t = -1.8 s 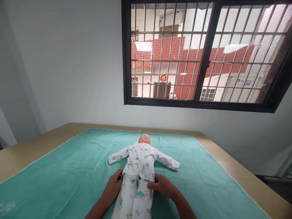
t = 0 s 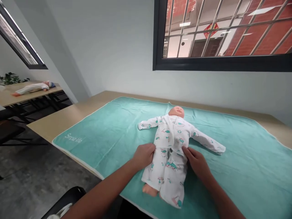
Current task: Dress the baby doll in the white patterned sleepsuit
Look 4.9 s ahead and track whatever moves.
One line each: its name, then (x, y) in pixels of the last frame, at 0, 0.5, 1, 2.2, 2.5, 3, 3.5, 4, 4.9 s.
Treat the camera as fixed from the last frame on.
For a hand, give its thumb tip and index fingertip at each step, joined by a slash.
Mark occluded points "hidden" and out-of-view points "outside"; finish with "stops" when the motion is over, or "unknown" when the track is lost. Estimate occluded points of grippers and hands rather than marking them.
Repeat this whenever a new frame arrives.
white patterned sleepsuit: (172, 143) (172, 143) (170, 143) (173, 135) stops
left hand: (153, 151)/(153, 155) (153, 152)/(154, 155) (152, 136)/(157, 136) (174, 114)/(174, 116) (175, 113)/(176, 115) (176, 114)/(178, 115) (176, 113)/(177, 116) (177, 114)/(177, 115) (175, 114)/(175, 115)
right hand: (183, 149)/(187, 158) (184, 150)/(190, 160) (189, 140)/(189, 141) (179, 112)/(178, 116) (177, 114)/(177, 117) (179, 114)/(177, 117) (179, 115)/(177, 117) (177, 117)/(176, 118) (176, 116)/(178, 115)

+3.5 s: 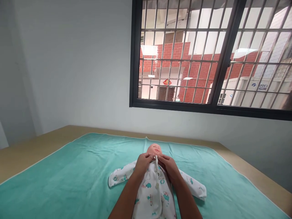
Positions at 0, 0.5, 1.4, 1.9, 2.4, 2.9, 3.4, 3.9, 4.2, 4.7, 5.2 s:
white patterned sleepsuit: (155, 190) (154, 191) (154, 191) (153, 191) (154, 190) (153, 192) (153, 197) stops
left hand: (155, 155)/(156, 159) (156, 157)/(156, 157) (154, 157)/(154, 157) (153, 157)/(153, 154) (153, 159)/(154, 156) (152, 157)/(153, 157) (153, 172)/(156, 170) (155, 174)/(155, 174) (157, 169)/(156, 172) (156, 171)/(157, 173) (155, 169)/(156, 173)
right hand: (158, 158)/(156, 159) (156, 161)/(155, 161) (155, 160)/(156, 157) (154, 160)/(154, 158) (155, 159)/(153, 159) (155, 159)/(154, 159) (156, 175)/(161, 178) (159, 173)/(160, 177) (159, 172)/(158, 174) (159, 173)/(159, 174) (156, 176)/(157, 173)

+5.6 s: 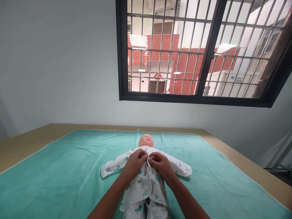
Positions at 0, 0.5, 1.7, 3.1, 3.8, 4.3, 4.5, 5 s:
white patterned sleepsuit: (146, 180) (146, 181) (146, 184) (146, 194) stops
left hand: (147, 156)/(148, 158) (145, 160)/(146, 156) (147, 176)/(147, 178) (148, 177)/(148, 182) (151, 180)/(149, 184) (148, 181)/(147, 185) stops
right hand: (149, 160)/(149, 158) (148, 162)/(149, 159) (151, 184)/(154, 184) (154, 181)/(148, 178) (151, 186)/(149, 179) (151, 185)/(148, 177) (151, 184)/(149, 177) (150, 184)/(148, 180)

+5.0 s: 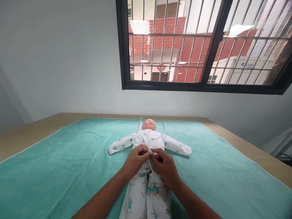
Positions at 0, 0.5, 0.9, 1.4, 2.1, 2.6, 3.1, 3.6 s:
left hand: (150, 154)/(150, 157) (150, 152)/(150, 156) (151, 154)/(154, 150) (153, 155)/(151, 158) unknown
right hand: (152, 156)/(150, 154) (154, 155)/(151, 156) (155, 153)/(152, 156) (154, 155)/(154, 153) (183, 146)/(182, 145) (192, 145)/(190, 145) (196, 147)/(193, 141) (157, 173)/(152, 158)

